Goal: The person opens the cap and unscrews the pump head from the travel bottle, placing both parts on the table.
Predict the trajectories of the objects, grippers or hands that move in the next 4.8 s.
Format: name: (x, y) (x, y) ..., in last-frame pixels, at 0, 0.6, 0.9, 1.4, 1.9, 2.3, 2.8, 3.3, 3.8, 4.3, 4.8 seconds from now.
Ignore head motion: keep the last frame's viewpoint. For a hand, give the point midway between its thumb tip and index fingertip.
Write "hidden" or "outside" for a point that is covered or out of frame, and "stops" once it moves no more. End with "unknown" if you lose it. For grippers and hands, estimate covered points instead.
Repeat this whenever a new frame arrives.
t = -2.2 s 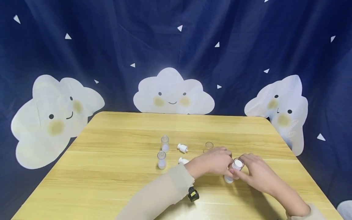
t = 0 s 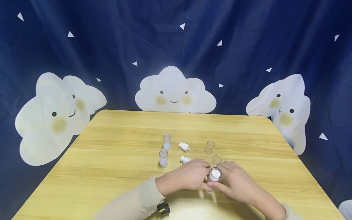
small translucent travel bottle: (212, 185) (199, 183) (193, 181) (181, 182) (171, 183) (164, 182) (160, 181) stops
clear plastic cap: (215, 174) (201, 171) (195, 171) (183, 171) (172, 172) (164, 171) (159, 169) (159, 170) (158, 170) (158, 168) (161, 161)
white pump head: (215, 175) (201, 172) (195, 171) (183, 172) (172, 173) (164, 172) (159, 170) stops
left hand: (208, 186) (198, 183) (192, 181) (181, 180) (171, 182) (165, 182) (164, 181) (162, 181) (162, 181) (163, 180) (165, 177)
right hand: (211, 182) (198, 180) (191, 179) (178, 175) (169, 177) (162, 176) (155, 174) (155, 174) (155, 174) (156, 173) (157, 165)

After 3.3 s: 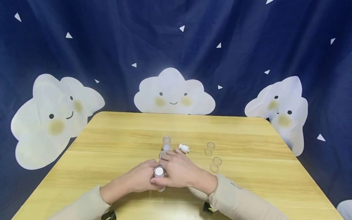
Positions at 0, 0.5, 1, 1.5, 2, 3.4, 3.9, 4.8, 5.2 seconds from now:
clear plastic cap: (159, 172) (159, 172) (159, 170) (162, 163) (170, 163) (189, 168) (191, 172) (206, 178) (215, 177)
left hand: (163, 183) (162, 183) (164, 182) (165, 179) (163, 179) (161, 177) stops
right hand: (156, 177) (155, 176) (157, 175) (158, 168) (164, 168) (187, 174) (188, 179) (204, 185) (213, 182)

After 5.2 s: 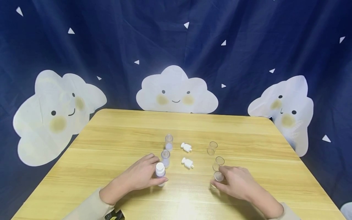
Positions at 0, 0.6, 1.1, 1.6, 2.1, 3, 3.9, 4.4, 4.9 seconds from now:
clear plastic cap: (218, 177) (226, 178) stops
right hand: (216, 182) (225, 182) (225, 178) (206, 174) (179, 171) (160, 173) stops

